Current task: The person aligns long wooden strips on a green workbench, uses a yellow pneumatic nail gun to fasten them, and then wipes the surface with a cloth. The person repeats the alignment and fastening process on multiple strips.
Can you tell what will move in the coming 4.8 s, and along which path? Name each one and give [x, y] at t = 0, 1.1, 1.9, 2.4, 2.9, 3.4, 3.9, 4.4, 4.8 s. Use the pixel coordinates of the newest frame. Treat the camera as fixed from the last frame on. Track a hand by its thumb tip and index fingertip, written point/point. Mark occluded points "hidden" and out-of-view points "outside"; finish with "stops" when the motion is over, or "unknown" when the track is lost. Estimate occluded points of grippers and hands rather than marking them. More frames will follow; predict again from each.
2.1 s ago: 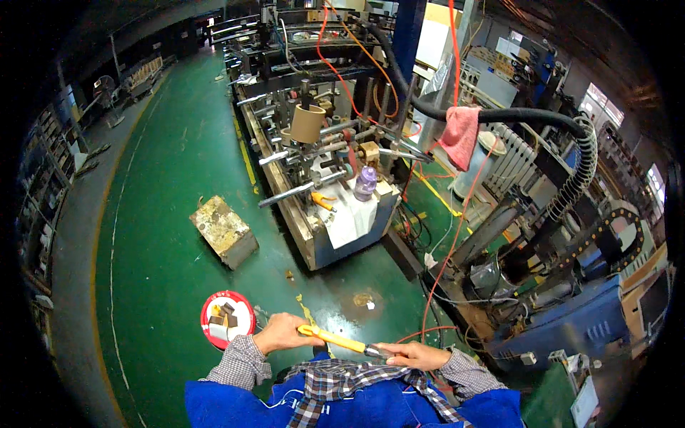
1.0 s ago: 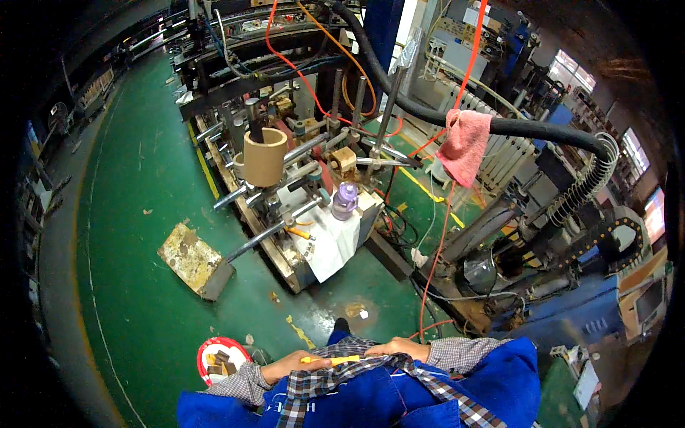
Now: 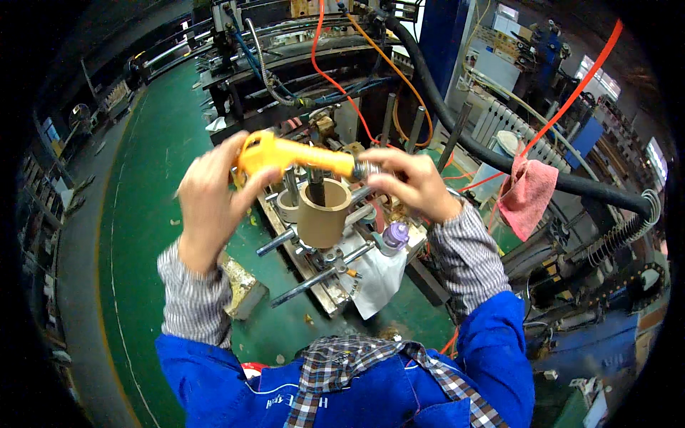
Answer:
yellow pneumatic gun with air hose: [294, 156] [301, 173] hidden hidden hidden hidden hidden hidden hidden
left hand: [274, 173]/[245, 140] [283, 171]/[278, 157] [427, 417]/[435, 407] outside unknown
right hand: [371, 184]/[365, 159] [359, 220]/[362, 185] [364, 412]/[377, 406] outside outside outside unknown

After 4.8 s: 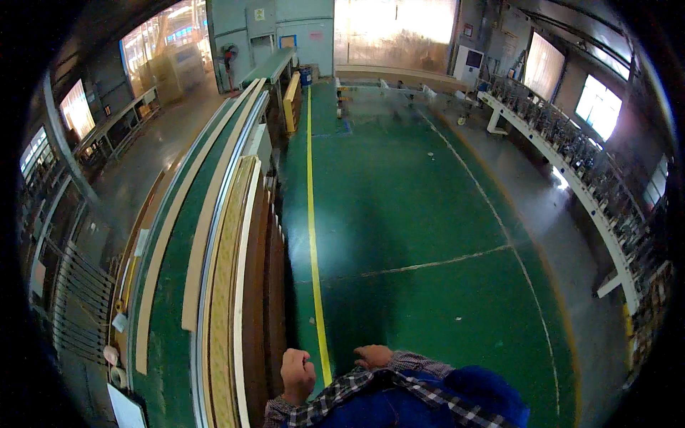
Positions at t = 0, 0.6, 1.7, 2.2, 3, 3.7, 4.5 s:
long tan wooden strip: [217, 184] [217, 184] [218, 208] [216, 235] [219, 222] [223, 202] [228, 186]
left hand: [307, 362]/[307, 359] [258, 280]/[258, 276] [218, 253]/[202, 257] [206, 276]/[191, 288] [218, 270]/[201, 281] [228, 252]/[208, 255] [224, 230]/[206, 228]
right hand: [357, 365]/[355, 355] [307, 289]/[304, 283] [219, 249]/[202, 244] [220, 214]/[206, 204] [223, 222]/[209, 208] [230, 210]/[220, 196] [223, 174]/[226, 158]

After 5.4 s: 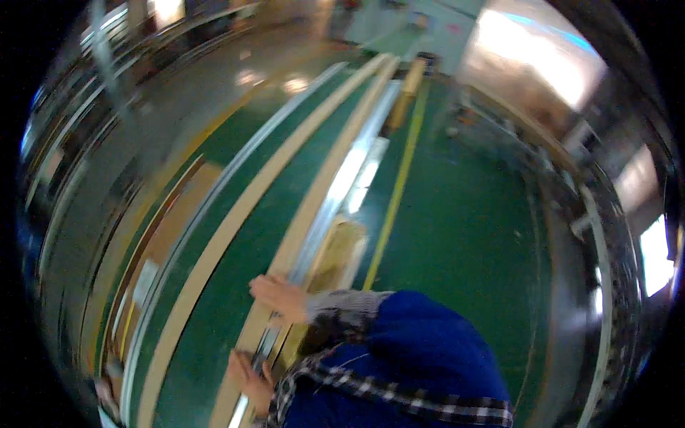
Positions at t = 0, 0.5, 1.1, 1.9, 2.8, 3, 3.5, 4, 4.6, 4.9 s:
long tan wooden strip: [303, 219] [267, 311] [269, 302] [245, 342] [259, 300] [244, 336] [250, 328] [256, 318] [258, 308] [251, 326]
small light blue folded cloth: [114, 358] [114, 358] [114, 358] [114, 358] [180, 412] [196, 419] [198, 421] [219, 368] [268, 269] [222, 380]
left hand: [264, 364]/[241, 351] [255, 387]/[230, 381] [219, 421]/[204, 422] [213, 420]/[201, 425] [215, 422]/[209, 426] [212, 419]/[206, 423] [206, 421]/[204, 425] [209, 424]/[205, 425] [205, 427]/outside outside
right hand: [274, 322]/[257, 288] [275, 342]/[249, 316] [266, 341]/[247, 323] [150, 366]/[138, 355] [190, 415]/[177, 410] [206, 420]/[195, 417] [210, 422]/[194, 421] [234, 372]/[216, 374] [286, 274]/[265, 272] [239, 380]/[225, 388]

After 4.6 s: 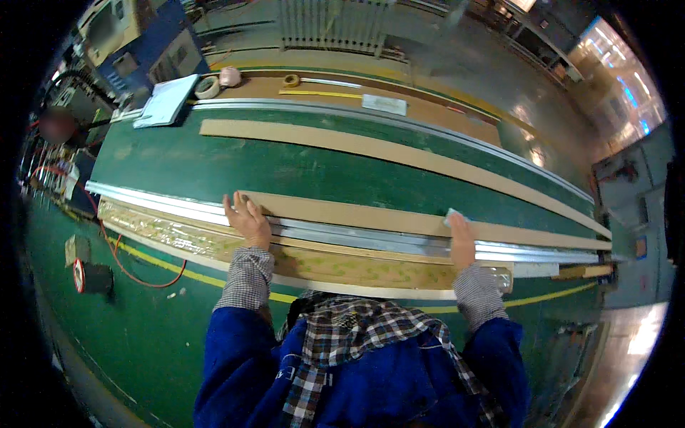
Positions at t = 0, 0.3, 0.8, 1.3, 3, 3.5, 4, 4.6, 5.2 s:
long tan wooden strip: [423, 223] [407, 223] [400, 219] [433, 225] [466, 234] [491, 231] [405, 226] [433, 228] [393, 229]
small light blue folded cloth: [455, 218] [328, 210] [250, 193] [405, 213] [431, 215] [441, 219] [498, 227] [424, 222] [464, 228]
left hand: [250, 202]/[239, 192] [245, 210]/[236, 200] [246, 206]/[234, 198] [263, 210]/[259, 192] [328, 229]/[335, 200] [362, 225]/[366, 209] [223, 211]/[221, 186] [381, 238]/[385, 212] [273, 224]/[276, 201]
right hand: [453, 235]/[449, 216] [336, 227]/[319, 215] [257, 211]/[244, 199] [406, 232]/[395, 214] [429, 226]/[426, 219] [433, 232]/[434, 214] [493, 238]/[495, 226] [415, 237]/[415, 219] [461, 242]/[462, 225]

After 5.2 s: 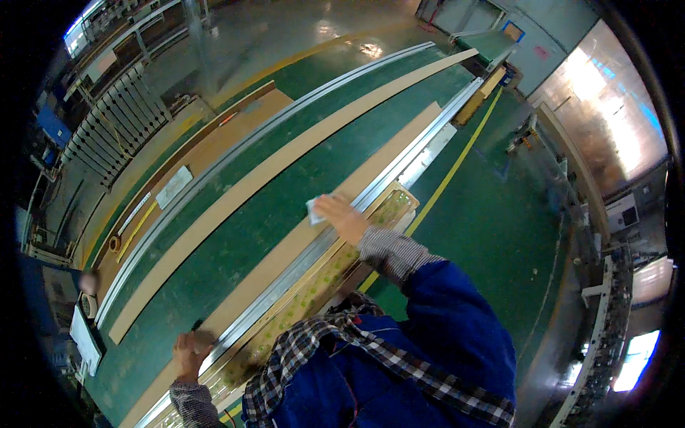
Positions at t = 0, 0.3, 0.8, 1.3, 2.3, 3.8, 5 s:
long tan wooden strip: [281, 257] [278, 258] [295, 241] [315, 225] [294, 249] [241, 300] [227, 312]
small light blue folded cloth: [318, 210] [399, 149] [324, 199] [397, 131] [361, 165] [321, 270] [324, 268]
left hand: [210, 349]/[193, 334] [203, 359]/[184, 343] [281, 280]/[265, 257] [272, 285]/[258, 264] [281, 278]/[267, 258] [301, 281]/[274, 264] [248, 323]/[224, 311]
right hand: [331, 217]/[316, 206] [404, 155]/[399, 143] [335, 208]/[321, 198] [408, 141]/[397, 127] [374, 180]/[361, 163] [331, 273]/[320, 266] [332, 275]/[323, 265]

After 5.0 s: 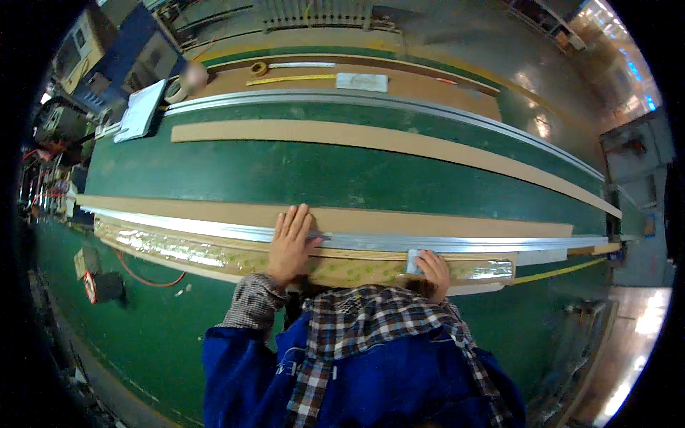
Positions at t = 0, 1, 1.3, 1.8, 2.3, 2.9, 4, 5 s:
long tan wooden strip: [310, 218] [339, 201] [344, 199] [321, 200] [391, 203] [410, 214] [413, 226] [295, 221]
small light blue folded cloth: [417, 261] [415, 262] [415, 262] [417, 263] [416, 259] [429, 230] hidden [404, 254]
left hand: [317, 242]/[309, 215] [313, 200]/[305, 198] [317, 192]/[313, 191] [373, 222]/[376, 203] [315, 203]/[314, 189] [316, 208]/[310, 204] [249, 217]/[249, 204] [387, 232]/[385, 228]
right hand: [418, 272]/[419, 259] [416, 269]/[416, 258] [417, 271]/[417, 258] [416, 270]/[418, 258] [414, 269]/[418, 252] [431, 223]/[439, 205] [543, 242]/[547, 230] [408, 236]/[413, 223]

